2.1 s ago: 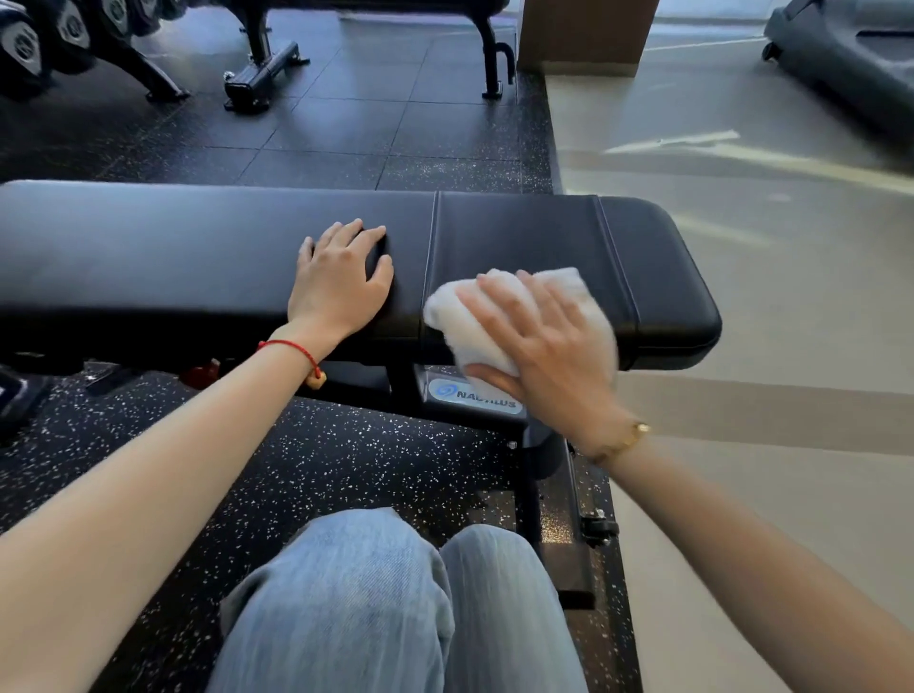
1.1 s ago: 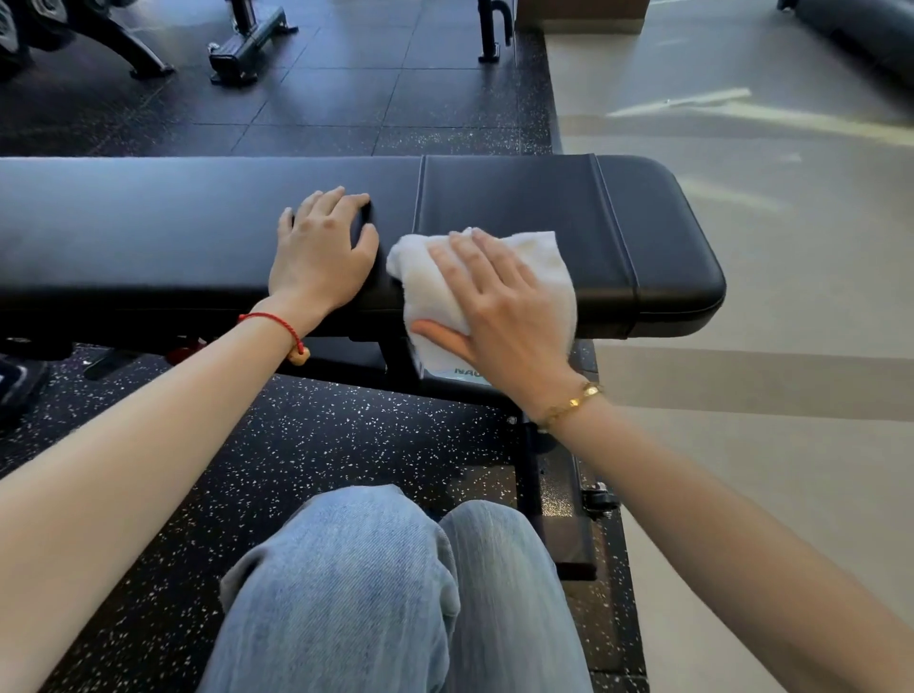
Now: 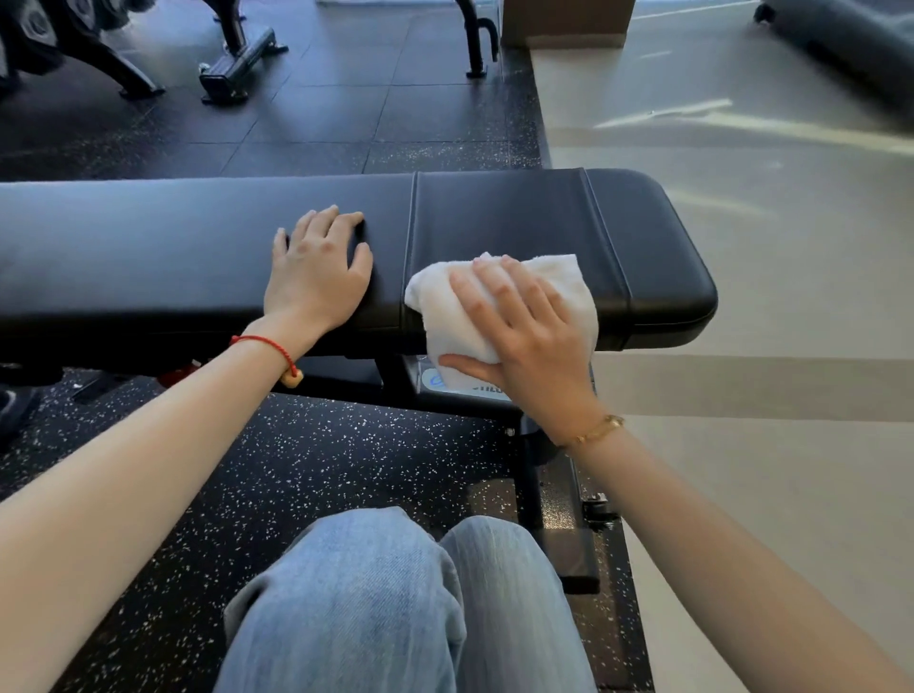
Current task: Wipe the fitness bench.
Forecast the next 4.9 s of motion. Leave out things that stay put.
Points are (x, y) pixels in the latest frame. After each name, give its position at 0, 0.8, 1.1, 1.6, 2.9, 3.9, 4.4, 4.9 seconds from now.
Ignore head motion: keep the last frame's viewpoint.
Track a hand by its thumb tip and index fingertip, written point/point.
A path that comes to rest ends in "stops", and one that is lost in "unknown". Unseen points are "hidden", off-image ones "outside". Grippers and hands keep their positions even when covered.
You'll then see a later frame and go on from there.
white cleaning cloth: (503, 314) (549, 297) (483, 211) (597, 232) (508, 308) (547, 189) hidden hidden
left hand: (359, 243)/(354, 214) (359, 244)/(352, 212) (360, 244)/(351, 210) (367, 240)/(371, 221) (391, 256)/(396, 229) (350, 164)/(358, 141) unknown
right hand: (444, 339)/(473, 271) (502, 286)/(519, 245) (438, 192)/(454, 166) (559, 213)/(567, 188) (456, 348)/(471, 271) (510, 165)/(520, 163) unknown

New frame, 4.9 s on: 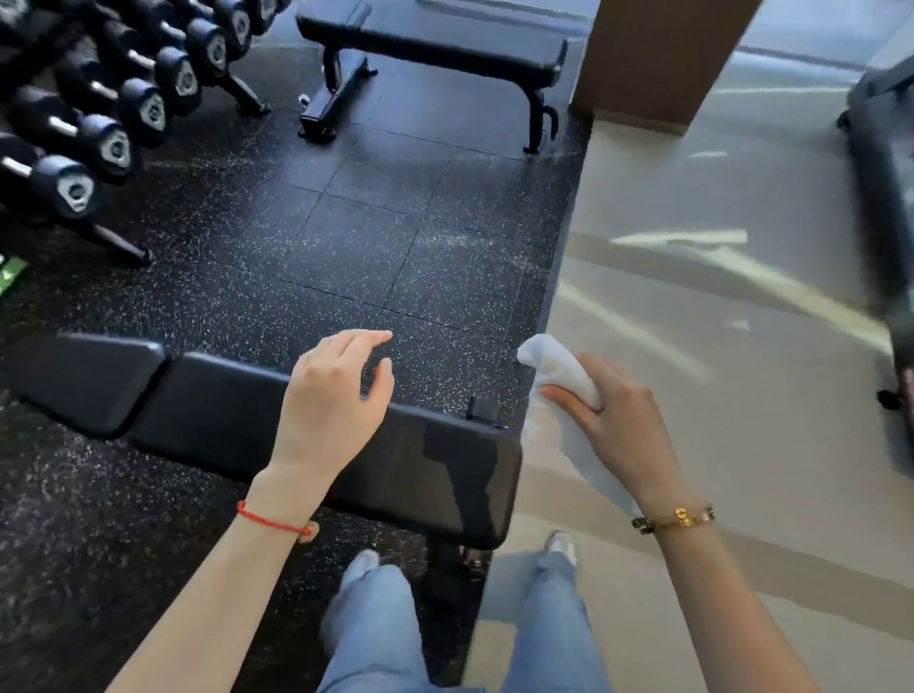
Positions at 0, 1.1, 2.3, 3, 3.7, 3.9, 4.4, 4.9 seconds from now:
white cleaning cloth: (564, 407) (546, 153) (357, 170) (347, 341) (395, 412) (408, 417) (393, 412) (377, 406)
left hand: (382, 365)/(385, 338) (440, 191)/(426, 180) (417, 253)/(400, 260) (429, 407)/(420, 421) (453, 447)/(443, 463) stops
right hand: (549, 385)/(559, 378) (534, 143)/(522, 144) (354, 174)/(329, 191) (351, 343)/(337, 363) (420, 409)/(408, 434) (429, 413)/(418, 434) (414, 412)/(401, 427) (399, 411)/(382, 424)

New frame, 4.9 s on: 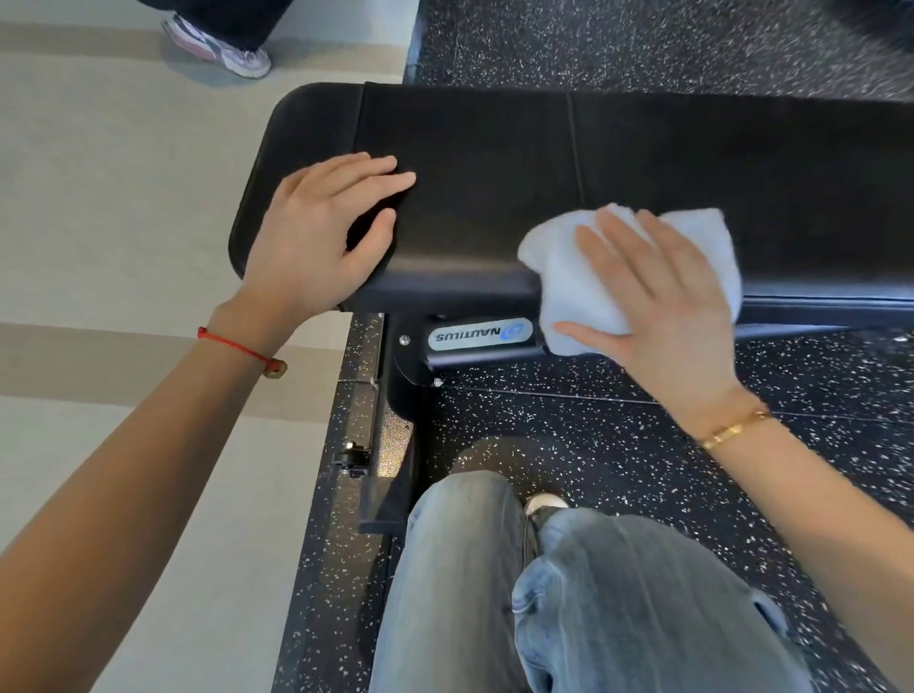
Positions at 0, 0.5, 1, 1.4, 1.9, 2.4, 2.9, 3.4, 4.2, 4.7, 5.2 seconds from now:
white cleaning cloth: (628, 277) (771, 291) (759, 287) outside outside outside outside outside outside outside outside
left hand: (385, 208)/(405, 174) (505, 225)/(523, 196) (648, 234)/(659, 204) (800, 234)/(794, 207) (815, 230)/(810, 200) (808, 230)/(808, 202) (878, 226)/(870, 200) stops
right hand: (560, 304)/(596, 224) (691, 316)/(743, 232) (688, 314)/(736, 233) (871, 318)/outside outside outside outside outside outside outside outside

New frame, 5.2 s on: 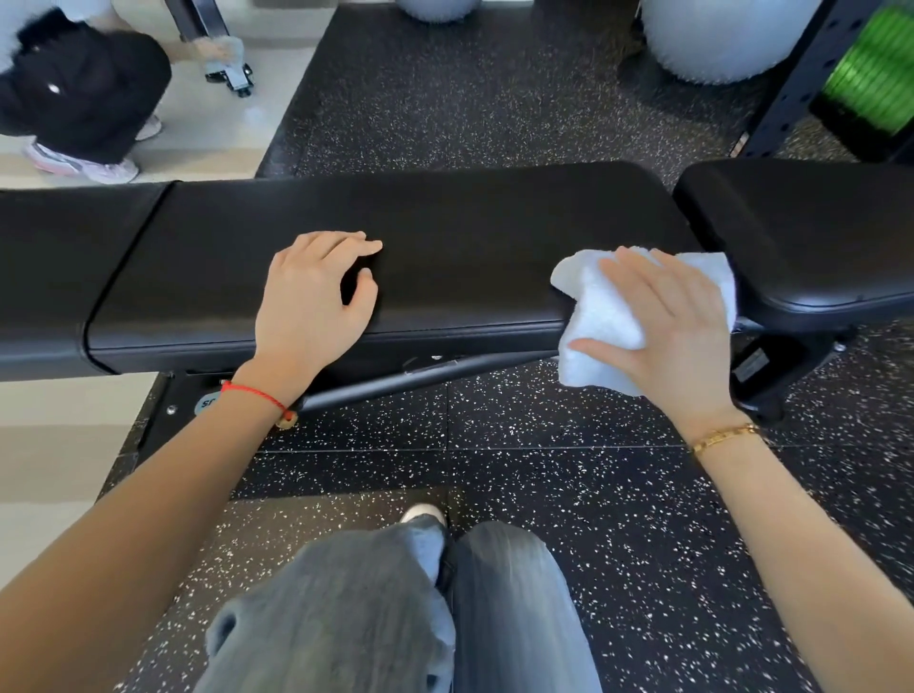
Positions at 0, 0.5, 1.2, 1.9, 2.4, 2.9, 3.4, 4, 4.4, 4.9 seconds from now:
white cleaning cloth: (643, 314) (551, 307) (803, 301) (802, 235) (800, 231) (895, 232) (826, 297) (845, 299) outside outside
left hand: (362, 272)/(374, 249) (368, 268)/(376, 246) (639, 227)/(649, 213) (691, 251)/(673, 223) (690, 251)/(680, 220) (687, 252)/(680, 221) (686, 254)/(677, 220) (686, 253)/(677, 217) (685, 254)/(674, 220) (729, 223)/(723, 195)
right hand: (580, 328)/(619, 259) (491, 307)/(520, 265) (771, 264)/(780, 240) (781, 204)/(783, 176) (764, 223)/(759, 177) (849, 224)/(838, 188) (787, 341)/(781, 263) (801, 334)/(806, 258) outside (878, 216)/(879, 189)

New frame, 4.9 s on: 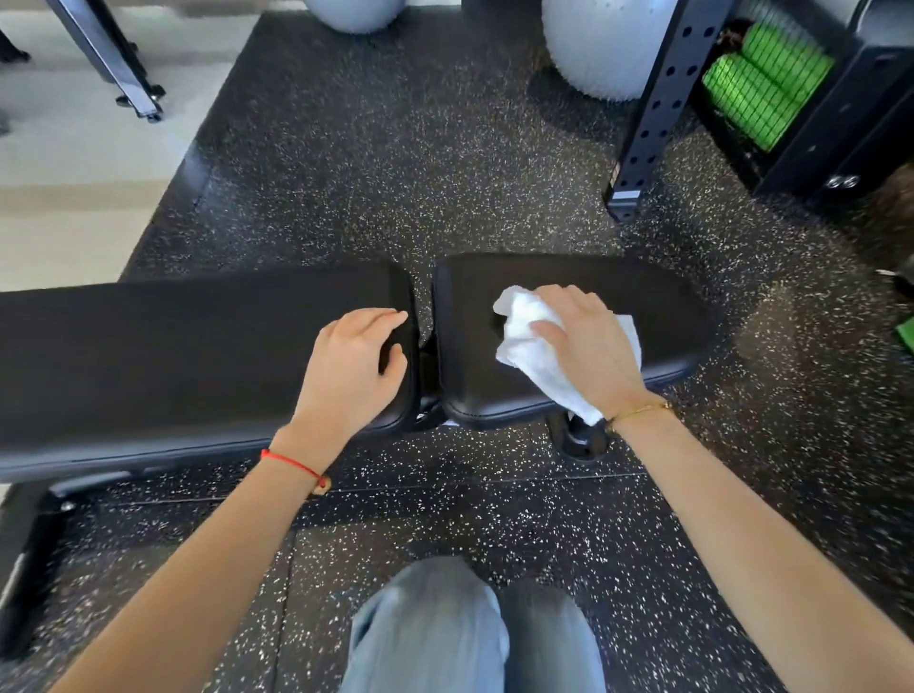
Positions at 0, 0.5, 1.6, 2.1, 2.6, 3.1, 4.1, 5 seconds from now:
left hand: (392, 350)/(401, 320) outside unknown

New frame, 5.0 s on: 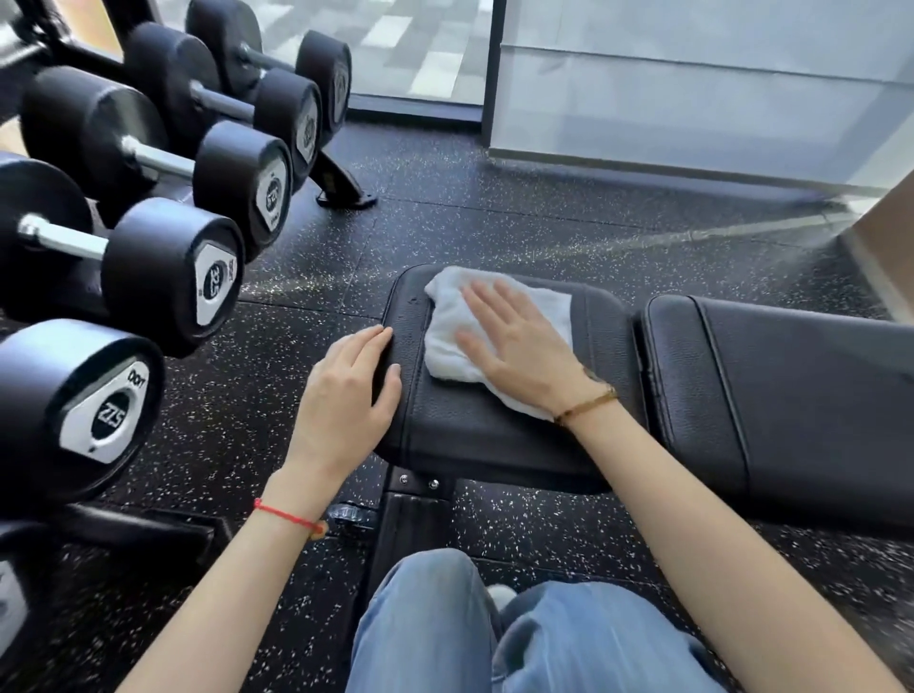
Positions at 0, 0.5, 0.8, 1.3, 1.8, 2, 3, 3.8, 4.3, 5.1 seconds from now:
white cleaning cloth: (496, 333) (470, 345) (465, 311) (519, 319) (559, 341) (583, 399) (579, 419) (520, 439) (488, 428) (601, 401)
left hand: (393, 371)/(384, 334) (393, 374)/(384, 333) (392, 375)/(383, 335) (403, 368)/(394, 328) (425, 363)/(418, 326) (423, 366)/(418, 328) (414, 367)/(416, 331) (410, 362)/(423, 331) (407, 362)/(425, 332) (433, 362)/(427, 331)
right hand: (464, 331)/(470, 283) (440, 350)/(422, 300) (429, 304)/(421, 261) (472, 316)/(472, 276) (530, 326)/(540, 278) (557, 381)/(564, 325) (541, 423)/(537, 361) (456, 465)/(472, 397) (425, 457)/(449, 389) (563, 392)/(572, 338)

